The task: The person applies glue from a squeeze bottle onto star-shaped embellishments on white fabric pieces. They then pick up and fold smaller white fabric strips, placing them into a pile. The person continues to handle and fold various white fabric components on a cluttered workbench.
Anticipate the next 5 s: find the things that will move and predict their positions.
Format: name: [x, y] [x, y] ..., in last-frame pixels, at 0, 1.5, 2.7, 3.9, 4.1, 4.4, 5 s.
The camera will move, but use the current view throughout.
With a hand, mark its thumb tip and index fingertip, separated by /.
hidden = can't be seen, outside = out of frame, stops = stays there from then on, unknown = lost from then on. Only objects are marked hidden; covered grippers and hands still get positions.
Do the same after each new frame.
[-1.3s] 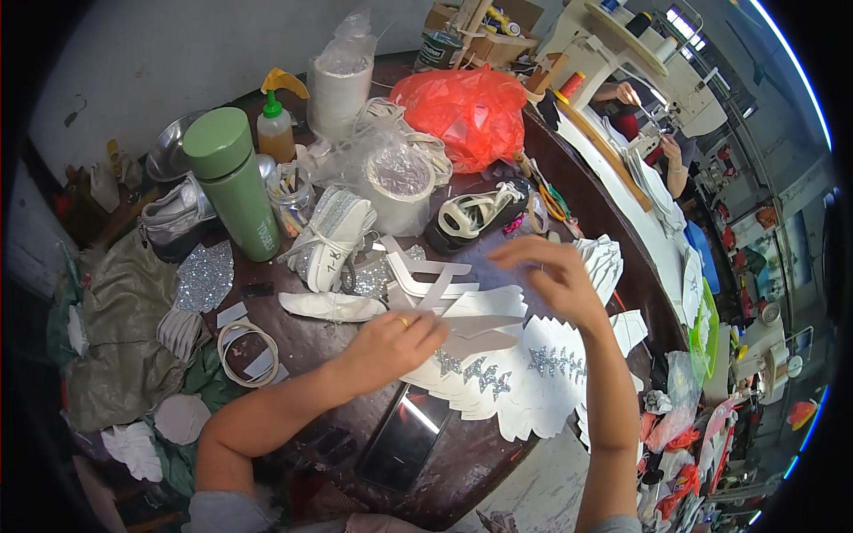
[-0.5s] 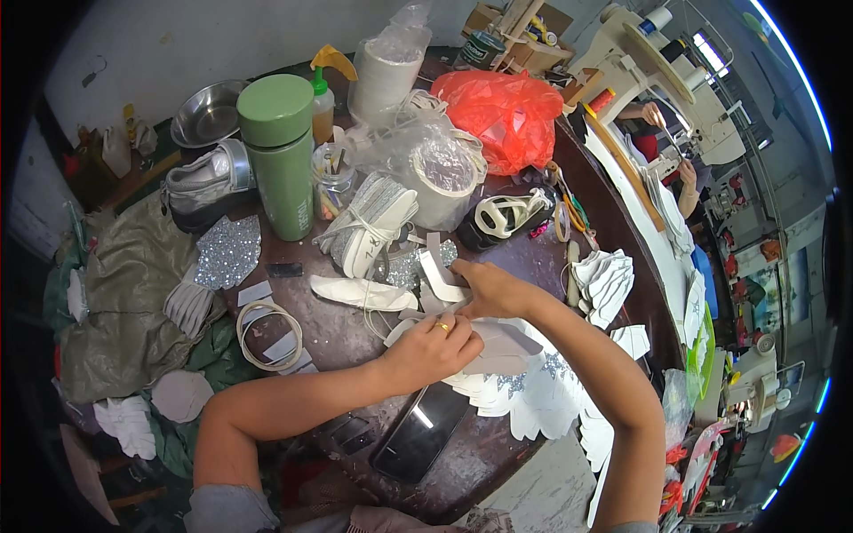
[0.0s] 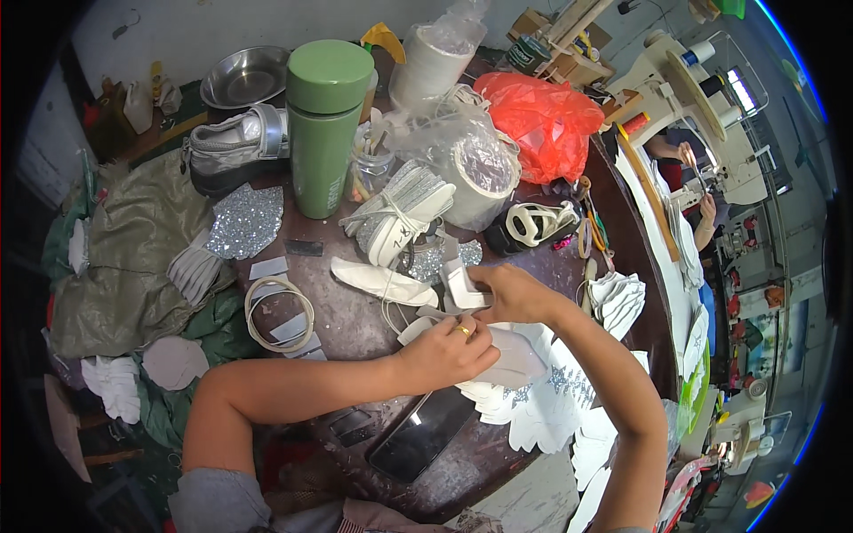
stack of curved white strips: [486, 326] [517, 488] [530, 525] outside outside outside [522, 509]
left hand: [471, 354]/[475, 343] [497, 421]/[534, 412] outside/[538, 530] outside outside outside/[483, 529] outside/[498, 523]
right hand: [478, 314]/[471, 279] [497, 516]/[527, 493] [527, 531]/[537, 525] outside outside outside [528, 499]/[532, 499]

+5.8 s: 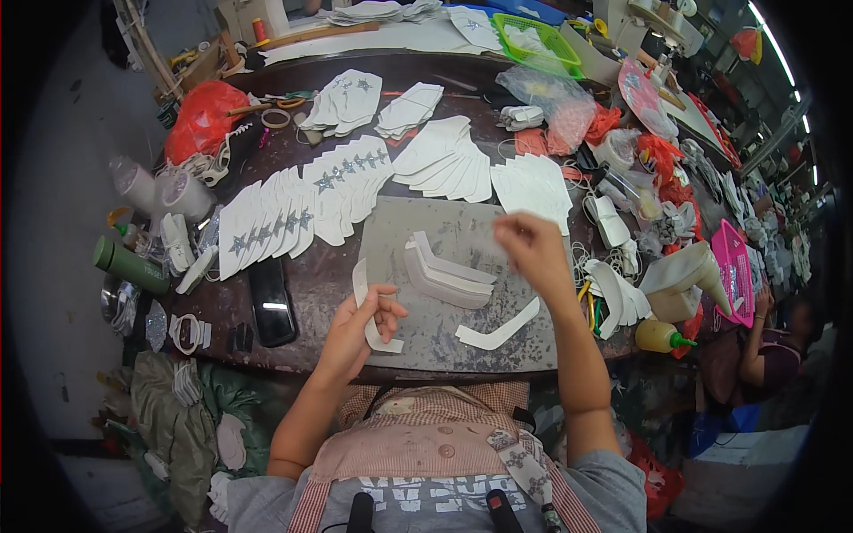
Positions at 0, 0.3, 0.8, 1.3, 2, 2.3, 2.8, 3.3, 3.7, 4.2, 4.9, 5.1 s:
bundle of curved white strips: hidden hidden hidden [464, 321] [449, 319] [455, 321] [449, 324] [407, 337] [444, 313] [457, 328] [455, 342] [367, 337]
curved white fabric strip: [365, 309] [453, 368] [383, 335] [373, 296] stops
left hand: [369, 290]/[390, 289] [452, 375]/[449, 325] [390, 294]/[385, 261] [450, 335]/[469, 302] [436, 349]/[429, 303] [441, 346]/[436, 300] [439, 352]/[430, 307] [393, 310]/[416, 301] [424, 315]/[450, 333] [431, 341]/[440, 345] [433, 350]/[440, 345] [359, 317]/[372, 306]
right hand: [497, 240]/[493, 236] [443, 343]/[435, 337] [462, 309]/[468, 281] [469, 325]/[463, 300] [445, 349]/[440, 343] [444, 340]/[444, 326] [444, 342]/[446, 342] [508, 405]/[505, 402] [521, 376]/[528, 356] [444, 340]/[453, 321] [449, 360]/[462, 321] [505, 344]/[515, 299]

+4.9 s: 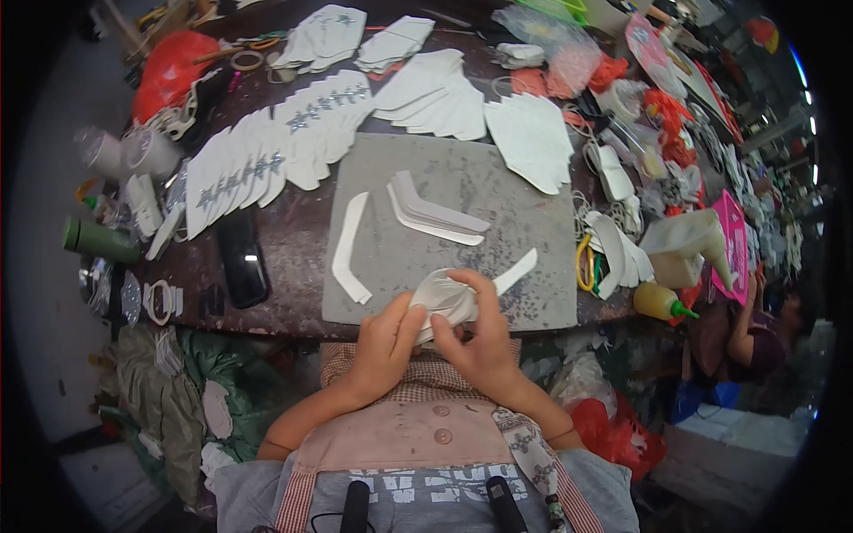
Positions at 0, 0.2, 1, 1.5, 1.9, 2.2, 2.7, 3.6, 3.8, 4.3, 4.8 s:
stack of curved white strips: [429, 215] [429, 215] [429, 215] [429, 215] [429, 215] [429, 215] [430, 213] [413, 273] [419, 263] [427, 276] [348, 254]
bundle of curved white strips: [443, 300] [342, 295] [363, 268] [391, 273] [393, 269] [298, 251] [363, 213] hidden hidden hidden hidden
left hand: [417, 309]/[426, 302] [331, 273]/[347, 259] [386, 290]/[399, 237] [377, 345]/[414, 256] [401, 296]/[424, 281] [335, 270]/[342, 247] [363, 263]/[339, 217] [407, 283]/[437, 260] [410, 288]/[421, 249] [425, 308]/[419, 254] [331, 257]/[364, 241]
right hand: [436, 321]/[451, 275] [499, 303]/[511, 251] [407, 301]/[406, 271] [410, 299]/[412, 292] [413, 301]/[418, 297] [501, 387]/[502, 384] [462, 249]/[460, 215] [468, 275]/[470, 256] [431, 298]/[429, 288] [427, 301]/[424, 298] [520, 388]/[521, 383]

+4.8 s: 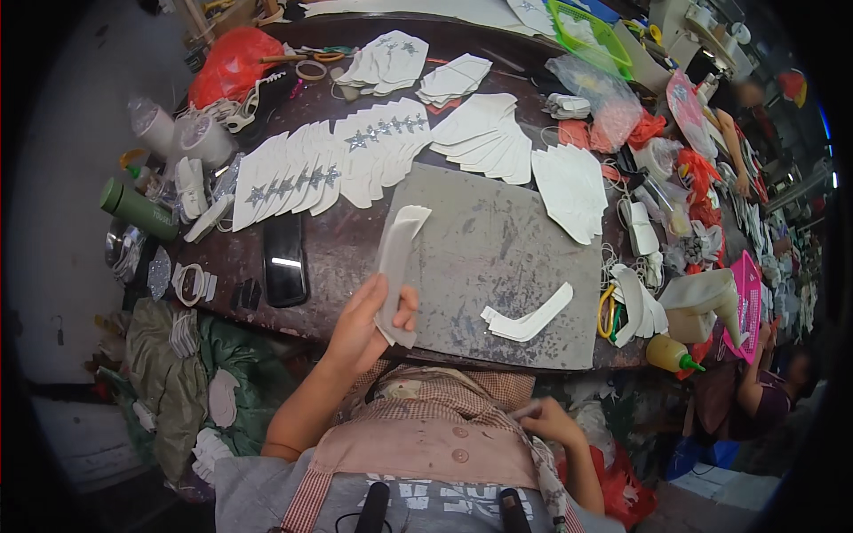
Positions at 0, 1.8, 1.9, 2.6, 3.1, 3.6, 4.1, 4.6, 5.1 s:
stack of curved white strips: [395, 273] [414, 300] [446, 319] [436, 324] [428, 315] [466, 298] [354, 240] [413, 232] [421, 258]
left hand: [379, 274]/[409, 264] [404, 299]/[426, 299] [436, 310]/[457, 302] [423, 353]/[448, 291] [428, 320]/[449, 300] [465, 322]/[478, 301] [389, 265]/[382, 236] [386, 261]/[388, 212] [395, 277]/[405, 252]
right hand: [528, 420]/[529, 417] [561, 310]/[587, 270] [488, 343]/[503, 305] [445, 334]/[448, 321] [440, 329]/[445, 323] [494, 341]/[494, 339] [525, 411]/[522, 413] [581, 344]/[589, 339] [534, 302]/[557, 274]

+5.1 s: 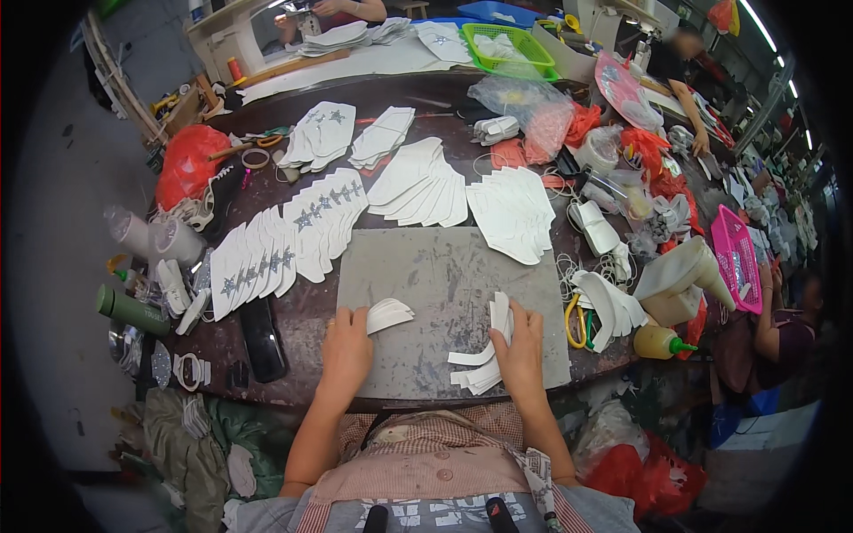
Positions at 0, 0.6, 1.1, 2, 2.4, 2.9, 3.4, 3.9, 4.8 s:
stack of curved white strips: [384, 316] [398, 250] [369, 260] stops
small pile of curved white strips: [490, 353] [534, 294] stops
fanned stack of white fabric panels: [417, 187] [417, 187] [427, 200] [433, 251] [440, 290] [426, 287] stops
white fabric shoe panel: hidden hidden hidden hidden hidden [428, 327] [415, 390] [409, 392] [422, 386]
curved white fabric strip: hidden hidden hidden [537, 286] [540, 315] [541, 349] [429, 366] [428, 365] [445, 359]
left hand: [360, 339]/[364, 315] [390, 266]/[386, 226] [425, 166]/[447, 137] [382, 256]/[371, 226] [420, 341]/[413, 305] [421, 370]/[433, 350] [436, 433]/[412, 391] [440, 434]/[415, 395] [447, 432]/[410, 385]
right hand: [498, 334]/[514, 302] [537, 295]/[535, 272] [510, 311]/[514, 301] [539, 307]/[545, 299] [538, 288]/[543, 277] [550, 332]/[539, 331] [423, 362]/[429, 363] [425, 361]/[431, 364] [468, 354]/[478, 360]

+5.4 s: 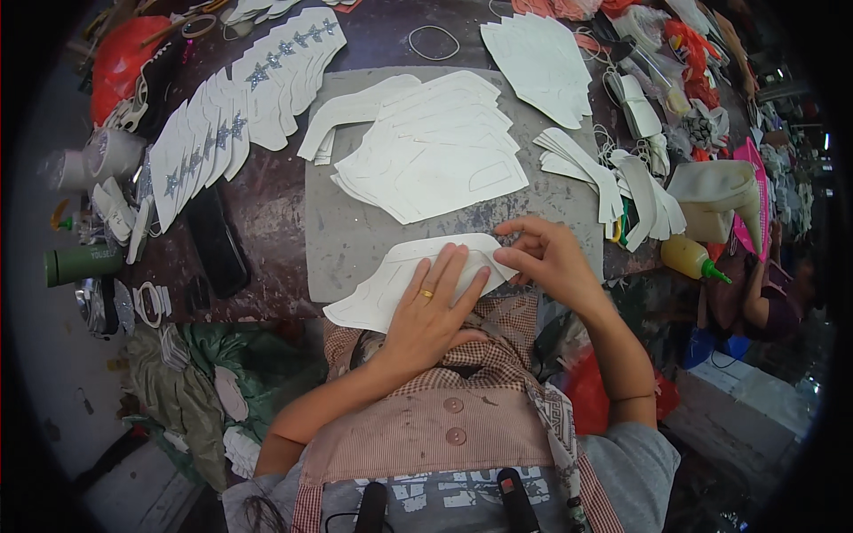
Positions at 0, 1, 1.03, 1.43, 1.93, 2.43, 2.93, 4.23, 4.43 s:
white fabric shoe panel: [420, 282] [415, 282] [415, 282] [430, 276] [228, 265] stops
white fabric shoe panel: hidden hidden hidden hidden hidden [436, 179] [412, 284] [420, 278] [421, 276]
curved white fabric strip: [467, 244] [462, 243] [463, 244] [458, 242] [237, 220] stops
curved white fabric strip: hidden hidden hidden hidden hidden [601, 165] [413, 251] [454, 239] [453, 236]
left hand: [482, 341]/[485, 269] [471, 327]/[468, 249] [469, 327]/[467, 249] [412, 303]/[377, 239] [267, 273]/[233, 231] [424, 229]/[443, 197] [442, 341]/[410, 290] [460, 337]/[426, 257] [461, 332]/[441, 254]
right hand: [496, 254]/[501, 242] [502, 262]/[511, 261] [502, 262]/[511, 261] [510, 273]/[517, 268] [574, 151]/[578, 142] [609, 167]/[611, 164] [412, 245]/[420, 241] [488, 238]/[493, 237] [485, 235]/[490, 230]

